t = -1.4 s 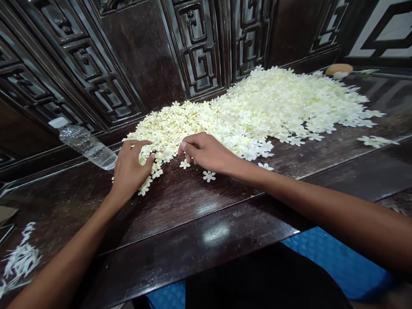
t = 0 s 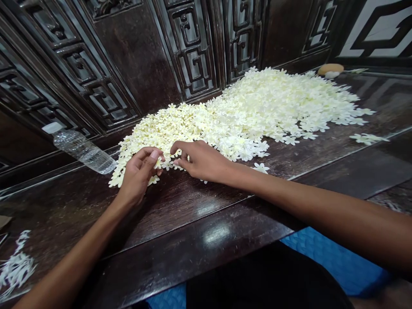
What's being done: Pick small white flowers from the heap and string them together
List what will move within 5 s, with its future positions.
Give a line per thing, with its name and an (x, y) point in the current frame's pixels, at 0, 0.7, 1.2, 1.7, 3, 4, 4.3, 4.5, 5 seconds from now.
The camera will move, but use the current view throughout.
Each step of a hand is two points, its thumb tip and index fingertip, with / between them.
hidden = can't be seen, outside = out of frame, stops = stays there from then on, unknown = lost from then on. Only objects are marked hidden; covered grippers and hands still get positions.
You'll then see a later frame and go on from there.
small cream flower being assembled: (159, 160) (163, 163) (173, 165) (175, 163) stops
left hand: (159, 152)/(161, 156) (158, 163)/(163, 156) (170, 167)/(174, 163) (172, 165)/(174, 164) (171, 166)/(166, 176) (175, 172)/(172, 182) (173, 169)/(170, 178) stops
right hand: (177, 161)/(172, 156) (179, 174)/(172, 169) (185, 168)/(178, 163) (180, 163)/(181, 165) (180, 165)/(183, 170) (180, 168)/(185, 176) (181, 163)/(186, 167) (182, 163)/(174, 162) (182, 158)/(182, 161)

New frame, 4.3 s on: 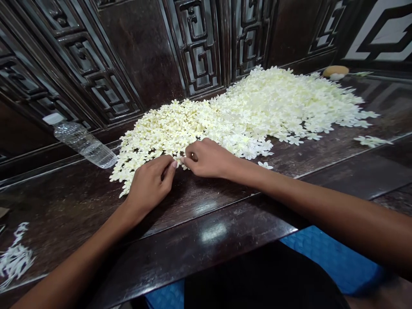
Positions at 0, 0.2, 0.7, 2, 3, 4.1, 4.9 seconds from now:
left hand: (176, 165)/(173, 174) (177, 165)/(172, 174) (176, 162)/(170, 173) (178, 165)/(175, 172) (172, 159)/(169, 169) (180, 165)/(180, 153) (180, 166)/(177, 152)
right hand: (185, 159)/(189, 163) (185, 159)/(177, 158) (186, 154)/(185, 157) (184, 157)/(186, 162) (173, 156)/(179, 162) (170, 156)/(185, 162) (162, 160)/(179, 165)

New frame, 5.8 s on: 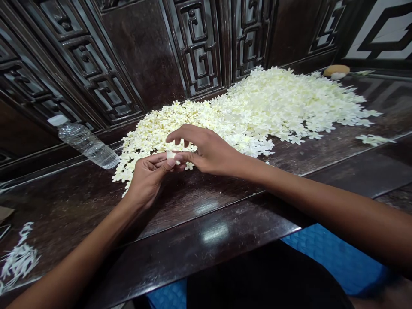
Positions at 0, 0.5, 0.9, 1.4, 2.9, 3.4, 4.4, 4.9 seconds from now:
small cream flower being assembled: (171, 156) (174, 158) (175, 159) (177, 160) hidden (179, 151) (171, 156) (174, 150)
left hand: (178, 157)/(179, 156) (175, 160)/(183, 159) (175, 160)/(180, 160) (177, 162)/(179, 166) (173, 168)/(179, 166) (156, 144)/(173, 152) (171, 153)/(176, 160) (175, 157)/(175, 156)
right hand: (175, 155)/(168, 146) (180, 162)/(164, 157) (180, 163)/(163, 157) (176, 168)/(168, 161) (177, 169)/(173, 169) (184, 150)/(184, 157) (168, 152)/(192, 160) (174, 153)/(177, 158)

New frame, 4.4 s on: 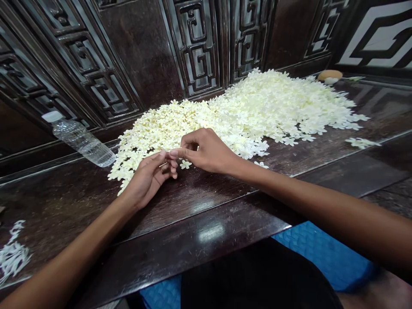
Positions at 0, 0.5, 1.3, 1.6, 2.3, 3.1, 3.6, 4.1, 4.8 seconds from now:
right hand: (164, 150)/(188, 159) (170, 152)/(173, 156) (171, 150)/(168, 142) (175, 155)/(171, 147) (172, 152)/(180, 159) (177, 147)/(192, 157) (175, 153)/(181, 161) (176, 154)/(183, 159) (176, 150)/(186, 156)

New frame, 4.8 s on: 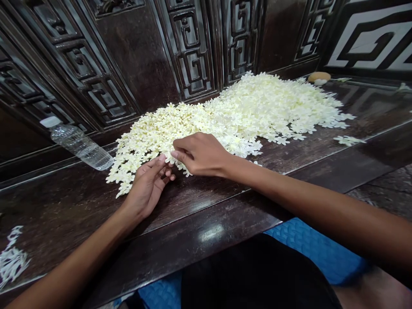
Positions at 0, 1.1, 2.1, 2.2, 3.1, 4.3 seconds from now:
white six-petal flower: hidden (197, 187) (197, 187) (197, 187) (197, 187) (177, 190)
right hand: (172, 152)/(182, 157) (175, 158)/(176, 161) (176, 154)/(192, 159) (181, 165)/(197, 166) (185, 166)/(187, 167) (180, 190)/(176, 186)

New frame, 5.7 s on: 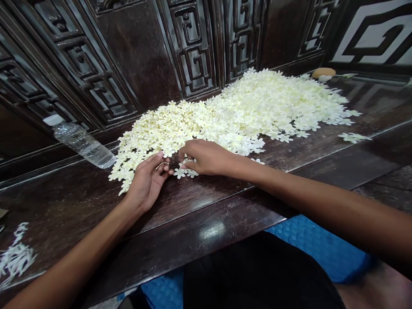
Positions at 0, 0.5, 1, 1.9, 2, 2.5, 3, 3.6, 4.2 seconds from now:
small white flower: hidden hidden hidden (184, 154) (184, 154) (182, 157) (180, 163) (182, 156) (182, 155)
right hand: (186, 165)/(183, 163) (185, 158)/(187, 159) (185, 166)/(187, 162) (182, 148)/(187, 156) (182, 148)/(188, 157) (181, 152)/(184, 154) (185, 163)/(177, 161) (183, 155)/(183, 156) (182, 153)/(186, 156)

